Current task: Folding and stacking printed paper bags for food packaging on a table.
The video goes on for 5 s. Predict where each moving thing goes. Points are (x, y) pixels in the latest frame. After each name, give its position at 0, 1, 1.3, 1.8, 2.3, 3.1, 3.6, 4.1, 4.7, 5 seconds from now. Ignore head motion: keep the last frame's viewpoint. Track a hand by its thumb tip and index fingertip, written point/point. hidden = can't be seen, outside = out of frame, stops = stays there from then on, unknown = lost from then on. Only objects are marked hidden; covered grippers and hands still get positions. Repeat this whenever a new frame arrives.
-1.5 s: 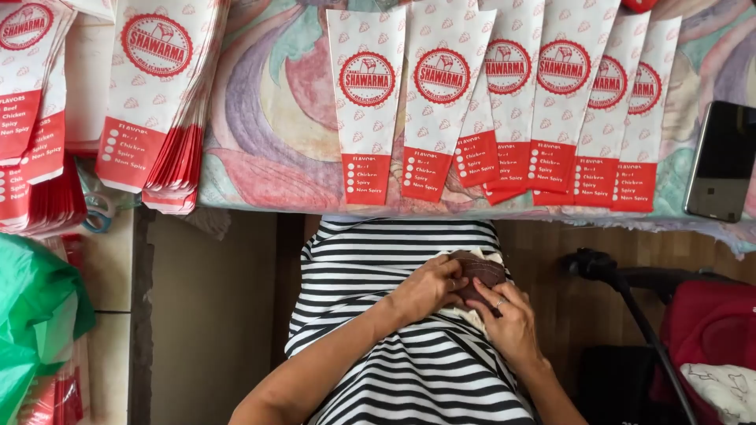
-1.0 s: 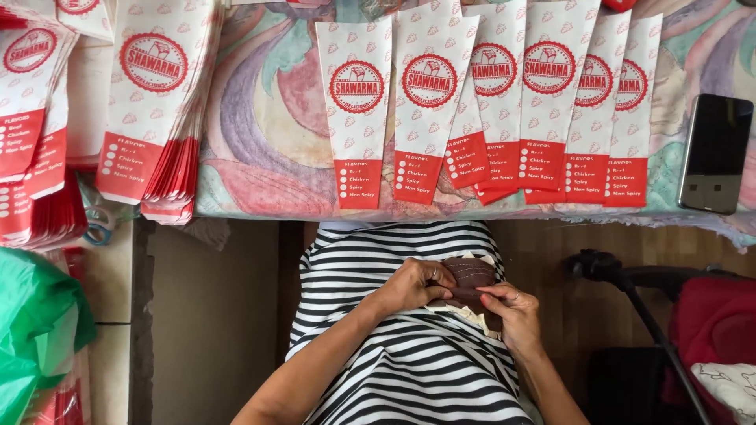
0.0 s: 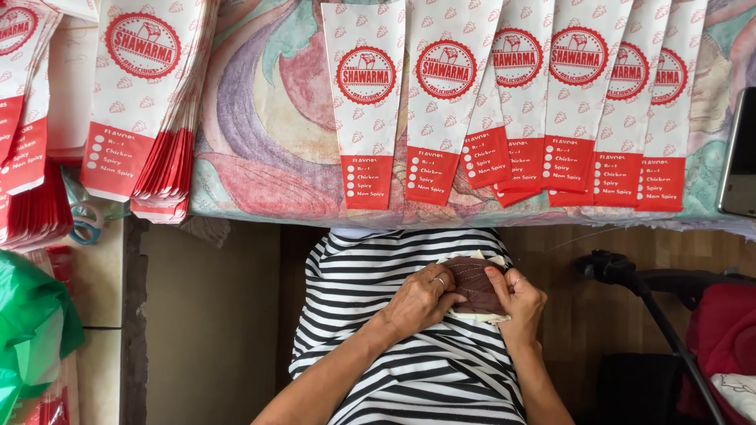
brown round cloth pad with cream trim: (475, 287) (480, 303) (480, 312) (479, 297) (485, 300) stops
left hand: (465, 296)/(447, 292) (478, 310)/(481, 265) (471, 305)/(475, 288) (458, 313)/(472, 304) (476, 311)/(470, 285) (456, 304)/(457, 300) (503, 216)/(501, 199) (470, 182)/(496, 144) (512, 195)/(520, 159) (497, 196)/(515, 161)
right hand: (490, 270)/(510, 301) (480, 300)/(500, 281) (490, 302)/(495, 303) (496, 269)/(507, 290) (499, 290)/(517, 290) (492, 313)/(498, 296) (569, 222)/(568, 214) (540, 187)/(536, 179) (524, 185)/(526, 171) (534, 184)/(527, 173)

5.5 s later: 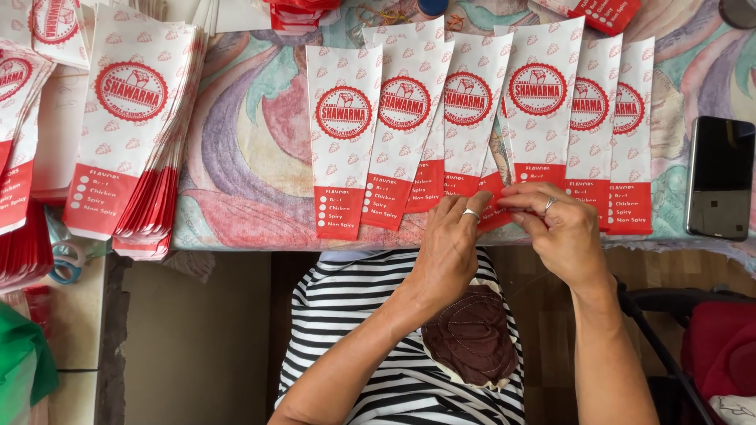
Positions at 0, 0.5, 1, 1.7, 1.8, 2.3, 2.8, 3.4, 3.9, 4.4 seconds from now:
left hand: (476, 229)/(488, 195) (414, 216)/(434, 191) (428, 218)/(435, 194) (451, 225)/(440, 187) (445, 224)/(440, 189) (429, 229)/(456, 212) (496, 225)/(551, 185) (527, 195)/(534, 163) (544, 205)/(531, 163) (547, 225)/(542, 181)
right hand: (507, 211)/(498, 200) (512, 218)/(488, 213) (454, 226)/(459, 214) (465, 229)/(461, 212) (465, 229)/(461, 212) (544, 219)/(548, 204) (587, 214)/(583, 203) (544, 206)/(554, 185) (560, 206)/(556, 191) (549, 216)/(555, 188)

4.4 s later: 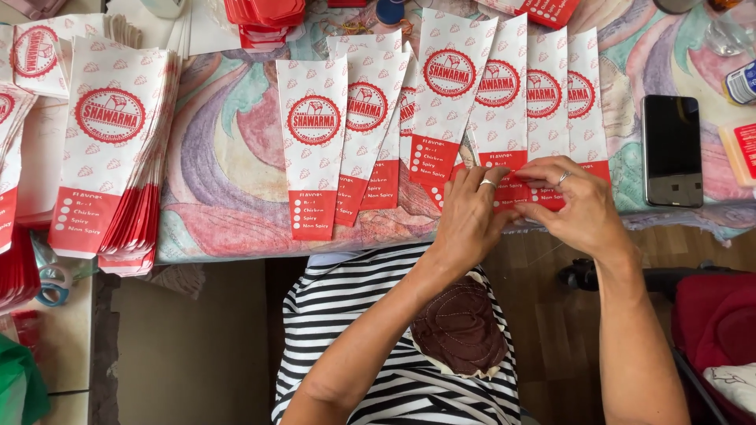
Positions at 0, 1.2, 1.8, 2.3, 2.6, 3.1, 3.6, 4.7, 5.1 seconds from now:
left hand: (515, 210)/(505, 169) (388, 165)/(369, 145) (391, 149)/(374, 119) (513, 198)/(543, 169) (547, 204)/(554, 156) (538, 204)/(558, 164) (559, 194)/(587, 164) (525, 184)/(517, 152) (356, 137)/(297, 112)
right hand: (515, 201)/(517, 174) (558, 195)/(558, 169) (585, 184)/(592, 167) (567, 205)/(575, 190) (557, 205)/(571, 182) (569, 210)/(569, 184) (608, 197)/(606, 179) (584, 144)/(607, 117) (518, 131)/(564, 100)

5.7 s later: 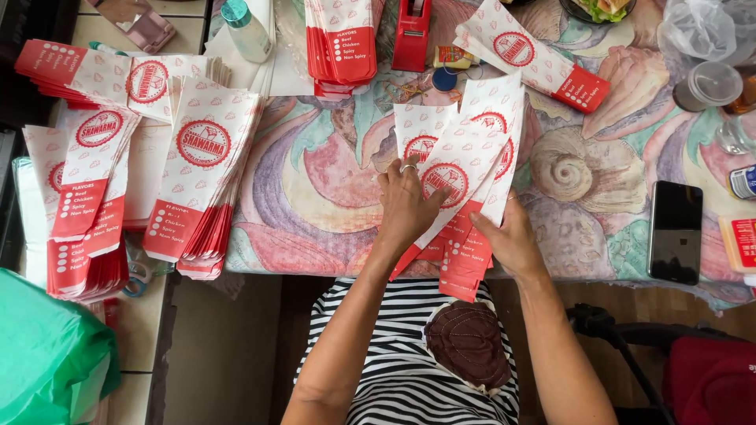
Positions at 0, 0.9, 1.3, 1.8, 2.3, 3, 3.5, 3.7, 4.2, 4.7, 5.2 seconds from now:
bunch of red and white shawarma paper bags: (458, 183) (480, 172) (429, 181) (402, 186) (411, 223) (448, 228) (462, 228) (455, 246) (461, 246) stops
left hand: (448, 191)/(416, 158) (438, 198)/(412, 175) (431, 206)/(411, 169) (420, 215)/(397, 181) (364, 238)/(334, 184) (397, 242)/(392, 196) (414, 251)/(401, 197) (411, 261)/(403, 205) (418, 260)/(404, 201) (407, 235)/(409, 203) (407, 240)/(411, 207)
right hand: (470, 213)/(481, 188) (476, 226)/(486, 208) (487, 205)/(481, 191) (485, 228)/(480, 214) (482, 239)/(478, 219) (539, 255)/(541, 243) (586, 265)/(577, 209) (574, 244)/(565, 226) (562, 258)/(560, 235) (521, 256)/(527, 236) (522, 261)/(564, 216)

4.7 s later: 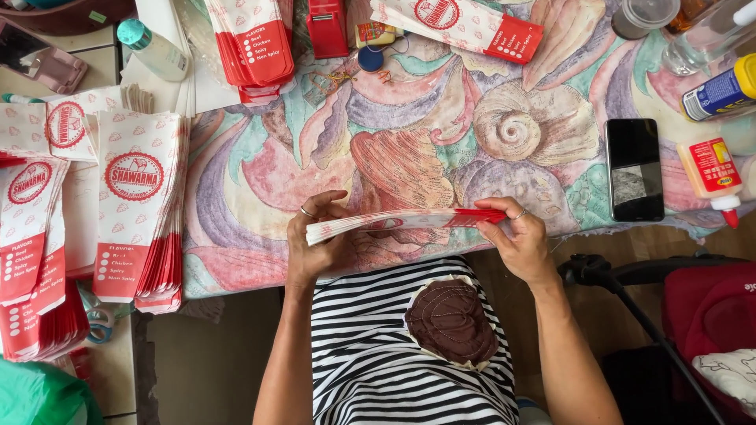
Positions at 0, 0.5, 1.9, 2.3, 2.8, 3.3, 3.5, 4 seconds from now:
bunch of red and white shawarma paper bags: (405, 221) (406, 224) (408, 239) stops
left hand: (353, 228)/(346, 196) (351, 233)/(348, 200) (365, 256)/(350, 209) (359, 242)/(352, 209) (370, 261)/(349, 212) (360, 244)/(352, 209) stops
right hand: (473, 227)/(475, 205) (472, 232)/(504, 178) (505, 236)/(513, 224) (500, 233)/(508, 226) (517, 233)/(517, 230) (518, 232)/(509, 222) (509, 234)/(511, 228) (505, 243)/(509, 211)

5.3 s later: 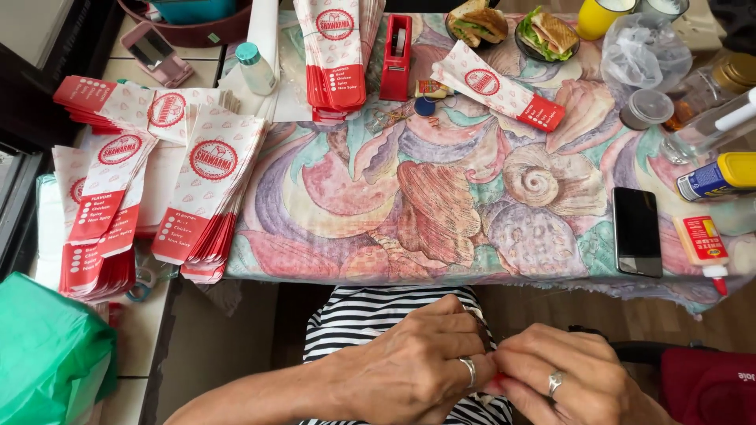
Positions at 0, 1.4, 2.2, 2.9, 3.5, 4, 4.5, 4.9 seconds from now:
bunch of red and white shawarma paper bags: (495, 382) (424, 361) (426, 282) (397, 233) (486, 81) (491, 81) stops
left hand: (486, 372)/(480, 378) (446, 334)/(452, 330) (419, 325)/(413, 255) (355, 237)/(348, 215) (342, 216)/(329, 197) (337, 213)/(332, 199) (339, 216)/(333, 200) (374, 234)/(364, 200)
right hand: (485, 381)/(495, 361) (458, 333)/(456, 326) (472, 278)/(464, 255) (457, 240)/(457, 222) (555, 118)/(567, 107) (552, 104)/(564, 90) (560, 92)/(569, 92) (594, 155)/(532, 138)

